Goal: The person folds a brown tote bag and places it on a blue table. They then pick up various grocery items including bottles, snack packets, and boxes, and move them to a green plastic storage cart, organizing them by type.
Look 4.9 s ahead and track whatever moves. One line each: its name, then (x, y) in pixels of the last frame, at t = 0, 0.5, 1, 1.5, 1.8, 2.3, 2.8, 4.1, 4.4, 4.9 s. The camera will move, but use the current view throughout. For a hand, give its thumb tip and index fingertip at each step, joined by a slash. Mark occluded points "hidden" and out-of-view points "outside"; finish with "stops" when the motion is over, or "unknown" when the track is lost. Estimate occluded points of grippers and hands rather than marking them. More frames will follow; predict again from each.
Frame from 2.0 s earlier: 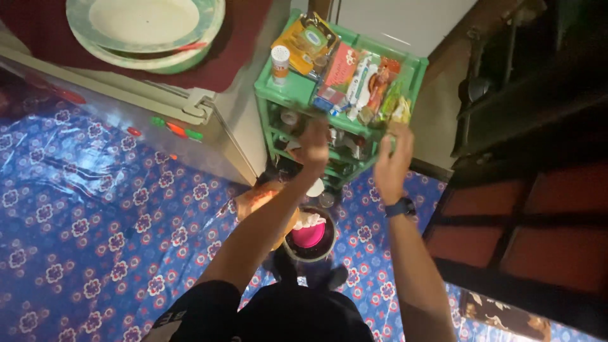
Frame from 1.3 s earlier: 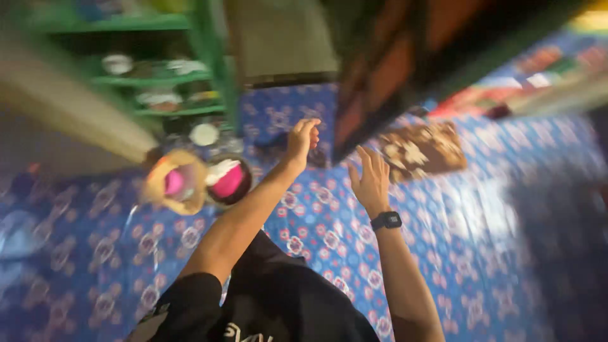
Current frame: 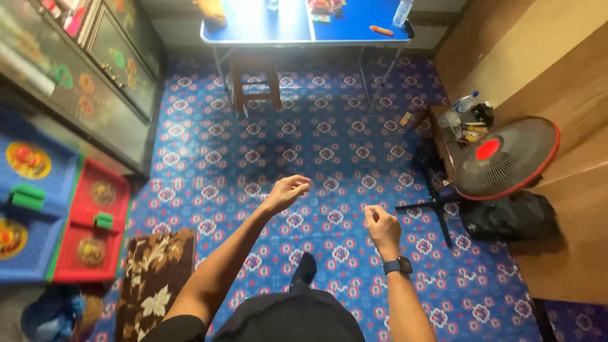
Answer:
red Piapi candle box: (312, 23) (312, 23) (312, 23) (312, 23) (312, 23) (316, 19) (310, 20) outside outside outside
left hand: (307, 187)/(308, 182) (274, 61)/(274, 79) (302, 2)/(300, 5) outside outside outside outside outside outside outside
right hand: (365, 209)/(367, 210) (356, 66)/(357, 61) (356, 2)/outside outside outside outside outside outside outside outside

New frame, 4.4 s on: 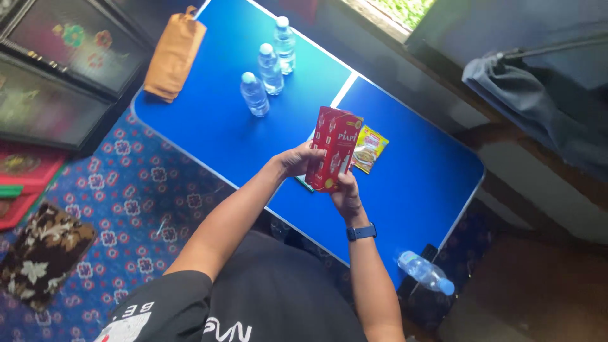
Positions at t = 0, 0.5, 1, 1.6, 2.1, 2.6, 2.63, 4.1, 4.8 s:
red Piapi candle box: (325, 147) (190, 182) outside outside outside outside outside outside outside
red Piapi candle box: (340, 152) (266, 157) (70, 255) outside outside outside outside outside outside
left hand: (323, 153)/(339, 142) (179, 189)/(209, 167) outside outside outside outside outside outside outside
right hand: (342, 176)/(329, 158) (263, 180)/(259, 166) (84, 278)/(73, 250) outside outside outside outside outside outside

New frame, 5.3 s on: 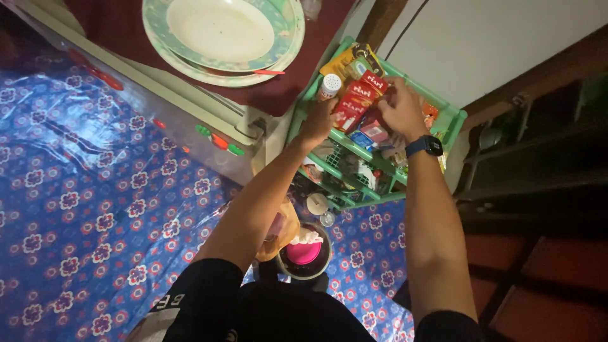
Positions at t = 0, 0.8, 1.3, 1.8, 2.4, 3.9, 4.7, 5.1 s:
left hand: (340, 114)/(340, 103) (343, 108)/(340, 92) (379, 147)/(395, 164) (454, 301)/(436, 299) outside outside outside outside
right hand: (381, 100)/(386, 80) (379, 77)/(388, 70) (353, 189)/(376, 156) outside outside outside outside outside

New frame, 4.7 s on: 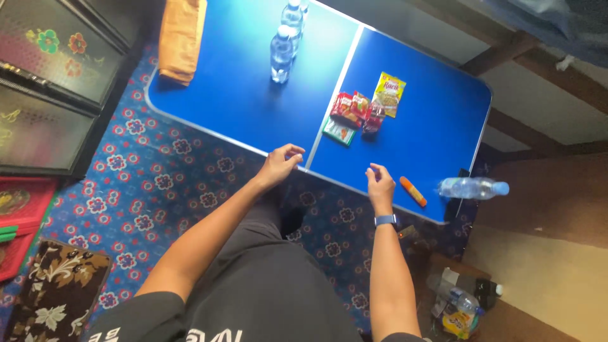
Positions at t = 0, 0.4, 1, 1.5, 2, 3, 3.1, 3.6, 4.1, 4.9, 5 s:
bunch of dark red sachets: (373, 120) (373, 120) (378, 117) (381, 130) (393, 129) (349, 137) (337, 141) (295, 129) (293, 126) (306, 120) (312, 118)
stack of red Royco sachets: (347, 109) (347, 109) (347, 109) (347, 109) (347, 109) (347, 109) (347, 109) (347, 109) (347, 104) (351, 95) (364, 96)
left hand: (300, 157)/(302, 152) (333, 117)/(330, 107) (359, 115)/(361, 101) (388, 133)/(378, 120) (402, 114)/(398, 116) (369, 120)/(365, 130) (354, 122)/(351, 132) (303, 106)/(302, 119) (301, 104)/(297, 116) (313, 100)/(310, 108) (317, 97)/(314, 106)
right hand: (369, 167)/(372, 163) (363, 123)/(365, 121) (370, 114)/(384, 97) (379, 125)/(391, 111) (393, 133)/(412, 110) (361, 137)/(356, 131) (353, 141)/(349, 135) (361, 98)/(364, 79) (348, 109)/(351, 88) (348, 99)/(358, 84) (359, 89)/(364, 79)

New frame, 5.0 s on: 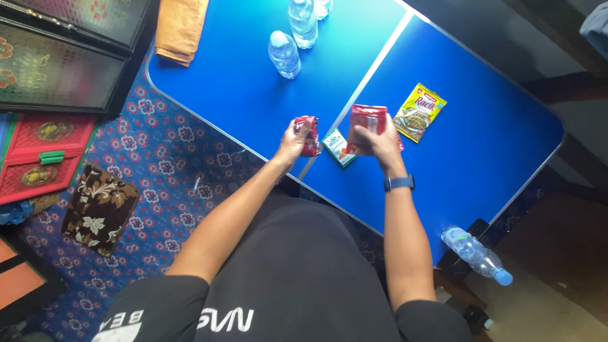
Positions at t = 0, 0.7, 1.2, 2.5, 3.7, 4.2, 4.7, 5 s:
bunch of dark red sachets: (306, 136) (356, 145) (327, 138) (321, 111) (373, 53) (377, 68) (370, 72) (341, 75)
stack of red Royco sachets: (367, 129) (361, 140) (328, 139) (324, 113) (375, 53) (379, 69) (372, 76) (343, 80)
single red Royco sachet: (384, 132) (384, 132) (384, 132) (425, 124) (381, 69) (375, 80) (366, 85) (342, 88)
left hand: (308, 122)/(309, 124) (370, 149)/(377, 138) (337, 135)/(339, 127) (334, 110)/(335, 92) (386, 44)/(383, 18) (389, 78)/(392, 42) (371, 82)/(387, 71) (344, 82)/(355, 73)
right hand: (355, 127)/(369, 113) (344, 161)/(378, 133) (397, 151)/(410, 141) (436, 125)/(433, 128) (402, 74)/(405, 64) (392, 82)/(405, 59) (425, 90)/(429, 53) (345, 142)/(357, 136)

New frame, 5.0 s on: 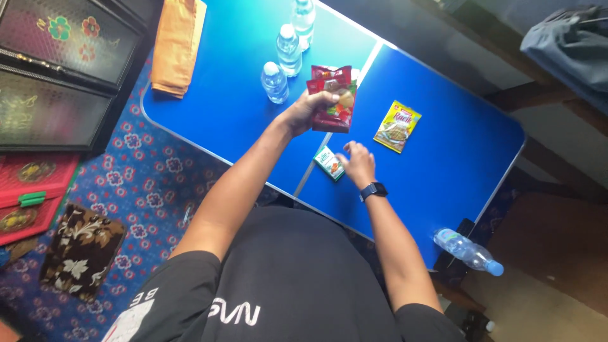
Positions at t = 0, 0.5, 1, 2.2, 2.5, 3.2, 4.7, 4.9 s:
bunch of dark red sachets: (331, 93) (302, 129) (336, 127) (351, 134) (339, 135) (297, 146) (418, 139) (408, 143)
stack of red Royco sachets: (332, 98) (303, 133) (336, 131) (352, 139) (340, 140) (298, 149) (419, 144) (409, 151)
single red Royco sachet: (332, 105) (304, 137) (336, 136) (349, 145) (344, 148) (301, 152) hidden hidden
green and white sachet: (330, 162) (334, 158) (381, 154) (352, 146) (336, 145) (303, 155) hidden hidden
yellow Racik seasoning packet: (397, 126) (397, 126) (397, 126) (397, 126) (397, 126) (400, 126) (424, 161) (412, 166)
left hand: (334, 98)/(342, 90) (305, 133)/(315, 127) (339, 132)/(341, 114) (353, 149)/(365, 140) (338, 146)/(354, 146) (306, 156)/(311, 144) (414, 157)/(417, 124) (404, 162)/(403, 121)
right hand: (336, 155)/(346, 149) (333, 166)/(345, 160) (381, 158)/(384, 144) (365, 135)/(378, 117) (376, 144)/(378, 123) (397, 130)/(422, 129) (423, 164)/(444, 147) (416, 168)/(439, 137)

